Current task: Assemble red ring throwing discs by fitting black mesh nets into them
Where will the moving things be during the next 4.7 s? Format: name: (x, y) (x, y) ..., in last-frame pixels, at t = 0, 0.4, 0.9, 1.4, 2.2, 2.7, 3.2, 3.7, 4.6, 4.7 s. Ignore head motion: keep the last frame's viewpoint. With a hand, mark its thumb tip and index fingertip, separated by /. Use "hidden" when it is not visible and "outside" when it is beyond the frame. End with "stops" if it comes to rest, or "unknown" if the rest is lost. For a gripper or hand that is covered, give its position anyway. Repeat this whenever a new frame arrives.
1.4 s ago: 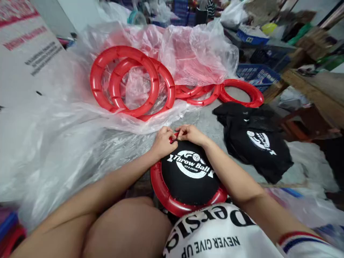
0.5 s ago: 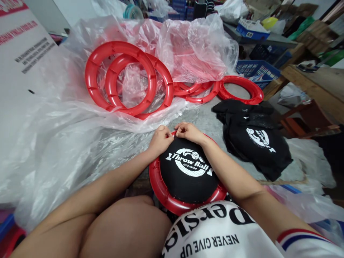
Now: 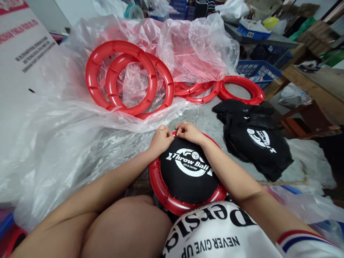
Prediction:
left hand: (171, 136)/(171, 138) (170, 135)/(173, 136) (179, 136)/(182, 137) (188, 138)/(188, 138) (185, 135)/(186, 138) (184, 133)/(185, 137) (179, 134)/(186, 134) (182, 137)/(182, 140) (180, 135)/(181, 138) (180, 135)/(181, 138)
right hand: (177, 135)/(178, 136) (183, 138)/(179, 136) (202, 140)/(203, 136) (193, 139)/(194, 139) (193, 136)/(194, 138) (194, 135)/(194, 137) (194, 133)/(191, 131) (186, 137)/(187, 138) stops

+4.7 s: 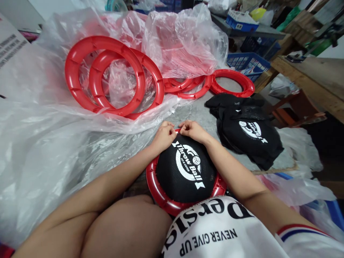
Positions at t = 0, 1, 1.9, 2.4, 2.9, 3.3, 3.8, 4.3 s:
right hand: (181, 133)/(182, 134) (181, 132)/(181, 135) (198, 128)/(195, 126) (182, 123)/(181, 124) (183, 126)/(182, 127) (184, 130)/(184, 132) stops

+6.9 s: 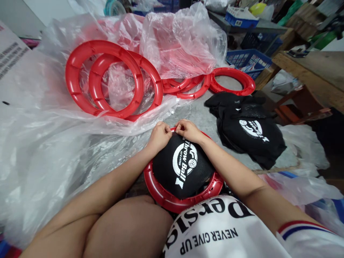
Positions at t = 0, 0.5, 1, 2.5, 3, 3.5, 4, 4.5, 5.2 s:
left hand: (168, 133)/(169, 134) (168, 133)/(169, 134) (167, 133)/(169, 134) (177, 131)/(178, 134) (176, 131)/(178, 133) (176, 131)/(177, 133) (172, 133)/(178, 132) (182, 134)/(183, 135) (180, 132)/(181, 135)
right hand: (177, 131)/(177, 132) (177, 132)/(177, 133) (177, 130)/(177, 132) (183, 130)/(184, 132) (183, 130)/(184, 133) (183, 130)/(184, 133) (194, 135)/(192, 134) (186, 134)/(186, 135) (186, 133)/(187, 135)

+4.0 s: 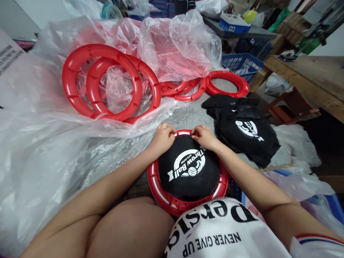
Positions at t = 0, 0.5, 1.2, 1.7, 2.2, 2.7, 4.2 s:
left hand: (171, 135)/(177, 134) (180, 135)/(181, 137) (178, 134)/(179, 136) (178, 134)/(178, 136) (177, 133)/(177, 136) (176, 133)/(177, 136) (170, 132)/(176, 131)
right hand: (193, 137)/(191, 135) (184, 136)/(185, 136) (185, 134)/(185, 136) (185, 134)/(186, 136) (185, 133)/(186, 136) (185, 134)/(186, 136) (192, 126)/(189, 122)

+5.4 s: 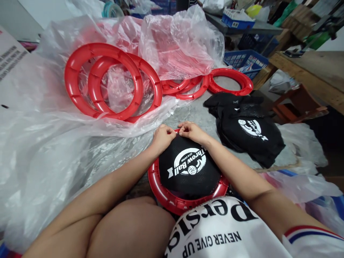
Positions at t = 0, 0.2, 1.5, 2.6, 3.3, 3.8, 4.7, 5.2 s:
left hand: (173, 134)/(175, 135) (172, 134)/(174, 136) (166, 128)/(173, 126) (184, 131)/(185, 133) (183, 130)/(184, 133) (183, 130)/(184, 133) (174, 132)/(178, 133) (180, 131)/(180, 132)
right hand: (180, 134)/(180, 135) (179, 133)/(180, 135) (192, 135)/(189, 131) (190, 132)/(190, 133) (190, 131)/(190, 133) (191, 131)/(191, 133) (189, 129)/(188, 130) (185, 133)/(185, 134)

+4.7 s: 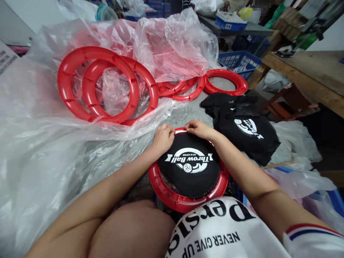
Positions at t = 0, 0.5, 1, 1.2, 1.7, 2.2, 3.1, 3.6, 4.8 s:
left hand: (171, 133)/(176, 134) (177, 132)/(178, 133) (176, 132)/(177, 135) (176, 132)/(177, 135) (167, 129)/(173, 127) (176, 135)/(178, 136) (186, 137)/(185, 135) (185, 130)/(185, 131) (179, 129)/(183, 129)
right hand: (187, 130)/(185, 131) (182, 134)/(182, 135) (182, 133)/(182, 134) (182, 132)/(182, 134) (186, 131)/(186, 132) (203, 132)/(204, 132) (190, 124)/(190, 126) (190, 130)/(191, 131) (193, 129)/(191, 126)

